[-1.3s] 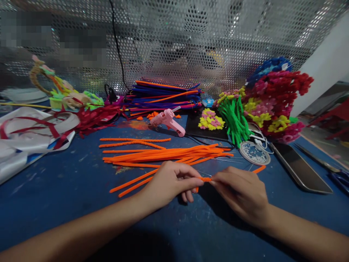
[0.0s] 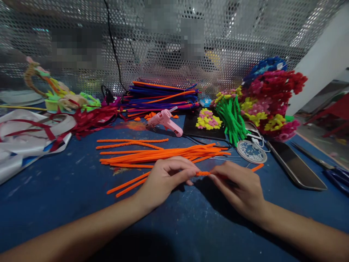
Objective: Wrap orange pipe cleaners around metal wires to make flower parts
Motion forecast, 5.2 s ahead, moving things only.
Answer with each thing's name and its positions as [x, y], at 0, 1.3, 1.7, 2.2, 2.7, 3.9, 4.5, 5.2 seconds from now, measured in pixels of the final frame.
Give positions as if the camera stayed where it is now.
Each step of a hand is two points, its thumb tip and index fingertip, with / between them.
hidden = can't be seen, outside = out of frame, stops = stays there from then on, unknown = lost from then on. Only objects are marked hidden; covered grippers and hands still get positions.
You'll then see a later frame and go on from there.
orange pipe cleaner: [204, 174] [205, 173] [205, 176] [205, 176] [204, 175] [203, 171] [204, 172] [202, 183]
thin metal wire: hidden hidden hidden hidden [247, 166] hidden hidden [268, 194]
left hand: [197, 172]/[201, 177] [199, 175]/[200, 171] [198, 176]/[199, 176] [197, 170]/[201, 175] [197, 170]/[191, 154] [195, 171]/[194, 166] [198, 172]/[192, 155] [202, 186]/[201, 184]
right hand: [212, 177]/[210, 178] [215, 176]/[211, 178] [214, 178]/[211, 180] [214, 179]/[210, 180] [213, 178]/[209, 179] [211, 174]/[208, 176] [214, 174]/[211, 175] [210, 184]/[205, 183]

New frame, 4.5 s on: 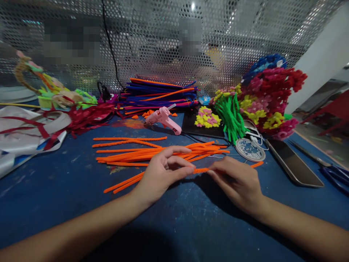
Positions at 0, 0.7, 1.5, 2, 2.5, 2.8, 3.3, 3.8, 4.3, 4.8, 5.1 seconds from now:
orange pipe cleaner: [203, 170] [200, 182] [200, 190] [266, 183] [267, 182] [263, 182] [274, 189] [269, 180] [265, 181] [273, 189] [266, 181]
thin metal wire: hidden [266, 192] [252, 167] [265, 169] [265, 168] [254, 169] [279, 172] [266, 166] [255, 168] [281, 172] [261, 168]
left hand: [196, 170]/[191, 153] [200, 185]/[199, 182] [200, 192]/[194, 198] [203, 189]/[200, 195] [207, 193]/[200, 195] [198, 194]/[197, 200] [208, 193]/[203, 202] [204, 191]/[202, 196] [197, 199]/[204, 198] [207, 199]/[202, 204] [203, 196]/[200, 199]
right hand: [212, 173]/[209, 174] [208, 183]/[203, 182] [209, 194]/[207, 195] [212, 205]/[207, 201] [213, 196]/[206, 194] [212, 193]/[206, 194] [216, 207]/[211, 200] [215, 195]/[210, 192] [214, 194]/[209, 195] [215, 208]/[213, 203] [214, 195]/[209, 195]

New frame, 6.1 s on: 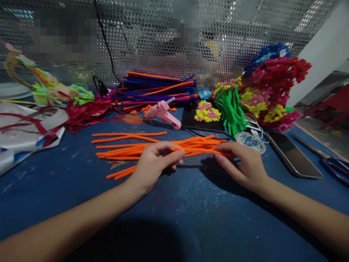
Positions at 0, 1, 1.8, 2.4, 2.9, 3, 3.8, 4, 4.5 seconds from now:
orange pipe cleaner: [207, 151] [182, 156] [182, 157] [184, 158] [189, 155] [192, 157] [201, 152] [195, 158] [190, 162]
thin metal wire: [208, 167] [200, 169] [205, 168] [204, 172] [203, 167] [206, 167] [207, 157] [210, 118] [212, 152]
left hand: [186, 153]/[181, 153] [189, 155]/[188, 158] [186, 152]/[185, 157] [186, 151]/[185, 156] [184, 152]/[183, 154] [187, 157]/[184, 157] [189, 158]/[188, 158] [194, 168]/[196, 171] [186, 158]/[191, 169]
right hand: [218, 157]/[216, 152] [212, 172]/[205, 173] [216, 172]/[209, 174] [216, 175]/[212, 179] [221, 162]/[218, 164] [223, 154]/[220, 154] [213, 152]/[209, 147] [204, 159]/[196, 158] [197, 169]/[197, 172]

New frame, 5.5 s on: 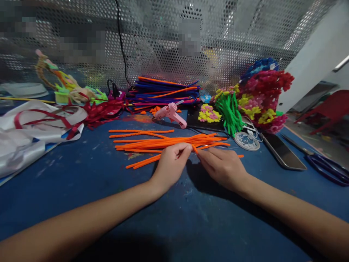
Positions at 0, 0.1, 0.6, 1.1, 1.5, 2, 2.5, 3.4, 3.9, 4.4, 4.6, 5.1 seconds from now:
orange pipe cleaner: [195, 150] [198, 153] [221, 174] [198, 154] [205, 170] [210, 163] [205, 163] [201, 161] [214, 169] [217, 143] [215, 145] [215, 147]
thin metal wire: [210, 145] [210, 148] [258, 202] [228, 175] [212, 160] [211, 158] [211, 157] [213, 158] [242, 200] [262, 173] [259, 174] [258, 172]
right hand: [202, 157]/[199, 159] [205, 162]/[201, 159] [223, 175]/[222, 177] [201, 160]/[200, 165] [213, 170]/[217, 178] [213, 165]/[213, 167] [211, 173]/[214, 179] [210, 171]/[208, 176] [219, 164]/[220, 170] [212, 168]/[204, 163] [211, 164]/[202, 159] [212, 162]/[204, 160]

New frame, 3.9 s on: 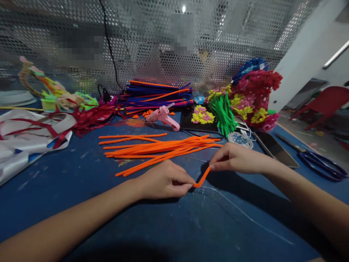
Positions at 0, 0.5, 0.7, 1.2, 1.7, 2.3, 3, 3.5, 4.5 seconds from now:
orange pipe cleaner: [206, 173] [209, 146] [207, 148] [207, 150] [205, 147] [211, 154] [226, 206] [209, 137] [221, 201]
thin metal wire: [234, 205] [253, 176] [250, 177] [249, 175] [253, 158] [278, 163] [262, 145] [260, 148] [255, 153]
left hand: [188, 183]/[197, 190] [187, 166]/[188, 172] [187, 167]/[189, 171] [189, 168]/[189, 170] [195, 167]/[195, 177] [201, 178]/[203, 192] [199, 176]/[202, 188] [196, 178]/[199, 187] [196, 173]/[199, 184]
right hand: [211, 168]/[213, 174] [203, 173]/[196, 168] [203, 168]/[194, 164] [203, 167]/[196, 165] [212, 169]/[200, 165] [214, 171]/[208, 174] [214, 175]/[211, 175] [201, 170]/[208, 174] [210, 173]/[203, 169]

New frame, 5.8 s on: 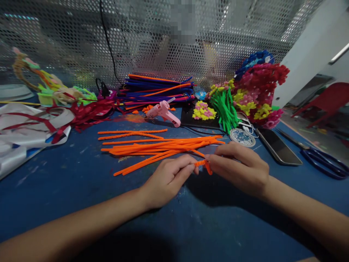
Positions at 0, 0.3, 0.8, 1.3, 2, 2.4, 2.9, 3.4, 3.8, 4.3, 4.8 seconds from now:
orange pipe cleaner: [207, 166] [234, 149] [216, 147] [211, 167] [220, 139] [242, 152] [225, 150] [220, 182] [215, 149] [208, 161] [210, 160]
thin metal wire: hidden hidden hidden [260, 146] [268, 150] [274, 153] [281, 151] [257, 157] [240, 161] [223, 165] hidden
left hand: [194, 166]/[198, 176] [195, 167]/[198, 177] [194, 170]/[198, 178] [193, 166]/[197, 176] [194, 171]/[199, 178] [195, 175]/[201, 182] [195, 172]/[200, 181] [193, 169]/[197, 178] [195, 177]/[200, 181] [192, 172]/[197, 179] [191, 167]/[195, 176]
right hand: [214, 163]/[207, 162] [210, 161]/[207, 162] [211, 163]/[208, 161] [216, 162]/[210, 163] [212, 161]/[216, 157] [220, 170]/[215, 172] [222, 169]/[217, 173] [217, 166]/[212, 165] [210, 158]/[214, 158] [217, 165]/[210, 163] [220, 159]/[213, 160]

